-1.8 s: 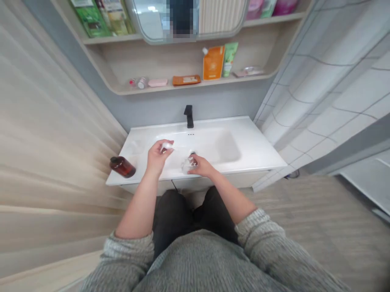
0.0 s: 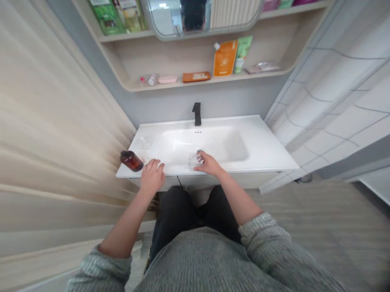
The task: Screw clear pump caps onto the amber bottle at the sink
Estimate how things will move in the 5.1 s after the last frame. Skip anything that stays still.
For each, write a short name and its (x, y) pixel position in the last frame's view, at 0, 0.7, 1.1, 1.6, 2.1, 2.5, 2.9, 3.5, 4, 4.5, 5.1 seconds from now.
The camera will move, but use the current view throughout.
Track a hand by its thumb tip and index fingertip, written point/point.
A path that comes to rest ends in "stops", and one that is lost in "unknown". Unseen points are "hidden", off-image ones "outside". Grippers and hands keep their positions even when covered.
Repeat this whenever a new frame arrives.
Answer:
amber bottle: (132, 161) (132, 161) (132, 161) (132, 161) (128, 160) (141, 163) (188, 175) (191, 176) (192, 175) (191, 175) (189, 177)
small clear bottle: (196, 161) (263, 147) (266, 147) (264, 149) stops
black screw cap: (124, 154) (124, 154) (124, 154) (124, 154) (122, 155) (137, 154) (189, 167) (193, 170) (192, 172) (192, 170) (200, 155)
left hand: (161, 171)/(165, 165) (181, 163)/(182, 156) (180, 164)/(182, 155) (131, 162)/(117, 157) (137, 158)/(123, 156) (152, 162)/(135, 155) (198, 180)/(186, 169) (199, 183)/(190, 168) (199, 184)/(191, 168) (199, 183)/(190, 167) (197, 186)/(188, 169)
right hand: (194, 169)/(196, 155) (254, 150)/(267, 145) (258, 149)/(281, 145) (208, 159)/(207, 159) (209, 160)/(208, 160) (201, 158)/(202, 161) (178, 165)/(195, 165) (189, 172)/(191, 170) (193, 171)/(188, 173) (191, 173)/(187, 171) (200, 159)/(201, 156)

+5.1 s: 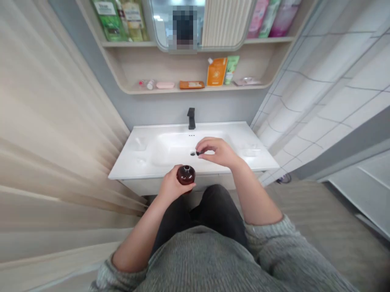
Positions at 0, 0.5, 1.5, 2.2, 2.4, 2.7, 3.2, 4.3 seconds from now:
amber bottle: (186, 175) (184, 178) (159, 185) (185, 165) (192, 163) (186, 155) (181, 149) (181, 146)
small clear bottle: (252, 150) (252, 150) (252, 150) (252, 150) (252, 150) (252, 150) (253, 149) (197, 151)
black screw cap: (198, 152) (221, 160) (147, 166) stops
left hand: (193, 183)/(185, 168) (190, 186)/(182, 170) (168, 193)/(158, 174) (195, 171)/(185, 157) (199, 170)/(191, 157) (194, 161)/(186, 150) (188, 154)/(181, 146) (186, 152)/(179, 143)
right hand: (198, 156)/(198, 154) (219, 163)/(221, 162) (148, 170)/(148, 162) (187, 178)/(188, 164) (193, 176)/(193, 161) (237, 149)/(244, 145) (244, 149)/(258, 143) (195, 158)/(195, 147)

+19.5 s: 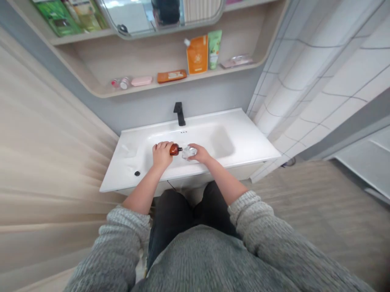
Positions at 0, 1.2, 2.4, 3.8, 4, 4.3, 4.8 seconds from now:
amber bottle: (171, 149) (171, 149) (171, 149) (110, 157) (95, 171) (105, 173) (105, 172)
left hand: (170, 153)/(174, 143) (171, 152)/(174, 143) (170, 152)/(173, 143) (124, 156)/(110, 151) (111, 167)/(96, 163) (119, 172)/(107, 170) (115, 180)/(104, 173)

